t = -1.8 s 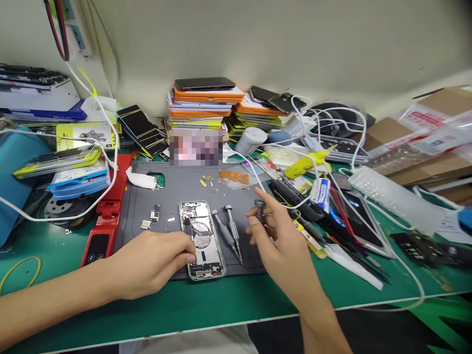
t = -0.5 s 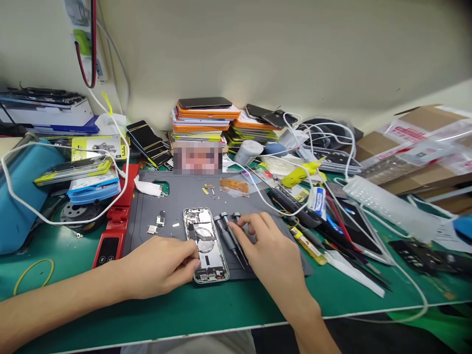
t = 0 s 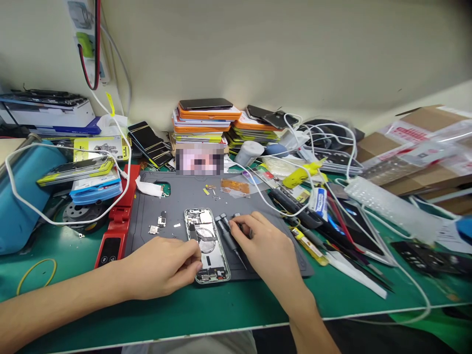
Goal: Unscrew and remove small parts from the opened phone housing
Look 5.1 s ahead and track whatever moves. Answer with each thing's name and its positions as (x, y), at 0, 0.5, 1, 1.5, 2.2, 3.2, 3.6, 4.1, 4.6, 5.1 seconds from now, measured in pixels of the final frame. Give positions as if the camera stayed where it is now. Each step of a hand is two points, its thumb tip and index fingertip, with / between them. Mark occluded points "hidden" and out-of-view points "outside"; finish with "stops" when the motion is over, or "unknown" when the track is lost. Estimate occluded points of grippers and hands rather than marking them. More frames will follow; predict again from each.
gray precision screwdriver: (232, 233) (233, 233) (269, 233) (255, 265) (254, 271) (254, 268) (253, 267) (252, 270) (242, 274) (288, 271)
left hand: (197, 265)/(189, 270) (200, 268)/(195, 273) (198, 274)/(198, 275) (203, 264)/(203, 265) (205, 269)/(208, 271) (207, 273)/(210, 273) (208, 274)/(211, 273) (202, 264)/(201, 266) (197, 270)/(202, 273) (202, 262)/(200, 267)
right hand: (231, 219)/(232, 228) (229, 219)/(232, 228) (272, 227)/(275, 222) (248, 268)/(276, 250) (245, 272)/(274, 254) (246, 270)/(277, 249) (246, 271)/(275, 247) (233, 270)/(267, 263) (229, 274)/(258, 275) (255, 263)/(305, 258)

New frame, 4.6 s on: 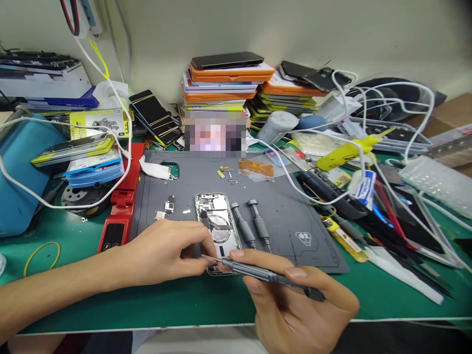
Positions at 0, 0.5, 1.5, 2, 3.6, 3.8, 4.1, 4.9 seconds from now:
gray precision screwdriver: (265, 274) (332, 277) (255, 262) (252, 263) hidden (324, 273) (283, 272) (282, 273)
left hand: (206, 261)/(212, 264) (213, 253)/(209, 257) (212, 254)/(209, 258) (211, 246)/(205, 253) (214, 252)/(199, 263) (220, 249)/(199, 261) (219, 281)/(214, 276) (216, 266)/(225, 276)
right hand: (246, 271)/(290, 280) (280, 260)/(363, 262) (250, 268)/(258, 250) (261, 265)/(268, 253) unknown

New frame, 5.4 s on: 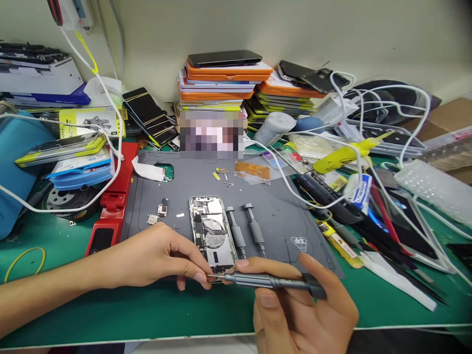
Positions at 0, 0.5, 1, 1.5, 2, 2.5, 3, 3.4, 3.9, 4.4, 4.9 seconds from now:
gray precision screwdriver: (269, 282) (311, 291) (230, 270) (222, 275) (217, 276) (217, 277) (212, 277) (334, 266) (261, 232) (265, 222) (265, 222)
gray precision screwdriver: (237, 235) (237, 235) (237, 235) (237, 235) (237, 235) (237, 235) (237, 235) (237, 235) (237, 235) (245, 235) (266, 238)
left hand: (210, 278)/(218, 286) (210, 340)/(197, 335) (198, 330)/(190, 331) (198, 330)/(190, 329) (210, 343)/(188, 333) (210, 339)/(189, 331) (211, 337)/(190, 333) (209, 333)/(192, 329) (199, 325)/(193, 326) (195, 319)/(186, 314) (203, 318)/(190, 308)
right hand: (254, 285)/(296, 260) (288, 278)/(379, 270) (223, 270)/(237, 255) (240, 281)/(240, 274) (244, 281)/(227, 275) (241, 282)/(219, 278) (231, 282)/(208, 282) (337, 263)/(427, 239) (260, 220)/(254, 214) (230, 226)/(238, 232) (253, 242)/(251, 234)

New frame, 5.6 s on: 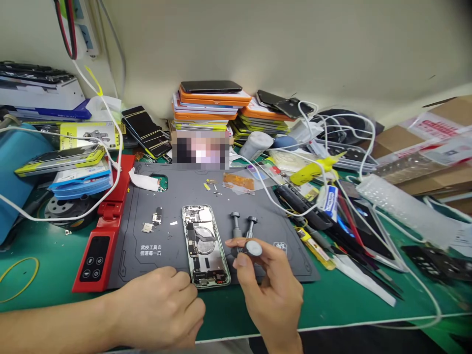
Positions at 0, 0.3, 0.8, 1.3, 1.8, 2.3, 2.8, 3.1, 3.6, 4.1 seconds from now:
gray precision screwdriver: (248, 250) (253, 248) (249, 247) (248, 240) (251, 244) (254, 243) (256, 243) (257, 243) (260, 246) (293, 254)
left hand: (198, 312)/(184, 316) (199, 312)/(185, 314) (200, 312)/(185, 315) (199, 314)/(184, 316) (197, 311)/(184, 314) (168, 235)/(166, 243) (139, 239)/(154, 244) (140, 241)/(155, 246) (145, 245)/(157, 252) (139, 247)/(153, 254)
right hand: (240, 250)/(236, 244) (241, 251)/(244, 243) (230, 242)/(241, 230) (246, 243)/(267, 216) (250, 244)/(267, 217) (252, 244)/(268, 218) (253, 246)/(267, 218) (250, 246)/(267, 220) (261, 246)/(275, 219) (301, 254)/(337, 229)

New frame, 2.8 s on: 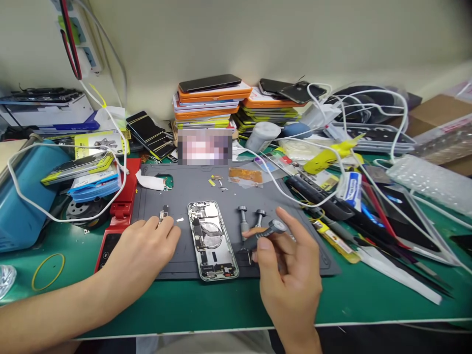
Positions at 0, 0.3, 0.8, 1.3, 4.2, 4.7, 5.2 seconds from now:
gray precision screwdriver: (263, 236) (263, 236) (266, 238) (302, 245) hidden hidden hidden
left hand: (150, 236)/(163, 240) (150, 238)/(164, 242) (155, 241)/(166, 247) (149, 243)/(163, 249) (151, 221)/(151, 225) (154, 224)/(148, 230) (158, 229)/(153, 225)
right hand: (259, 239)/(273, 210) (257, 239)/(273, 212) (267, 238)/(281, 210) (310, 245)/(349, 217) unknown

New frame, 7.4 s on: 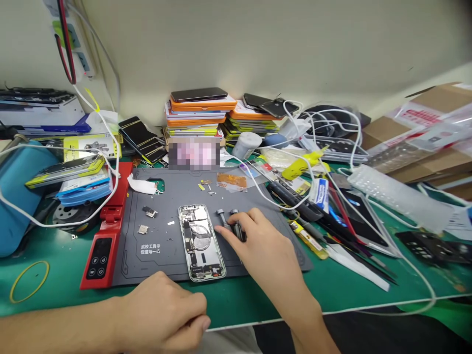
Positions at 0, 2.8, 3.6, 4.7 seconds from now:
gray precision screwdriver: (239, 231) hidden (197, 144) (197, 141)
left hand: (195, 323)/(187, 324) (214, 322)/(211, 324) (211, 326)/(207, 325) (209, 325)/(208, 325)

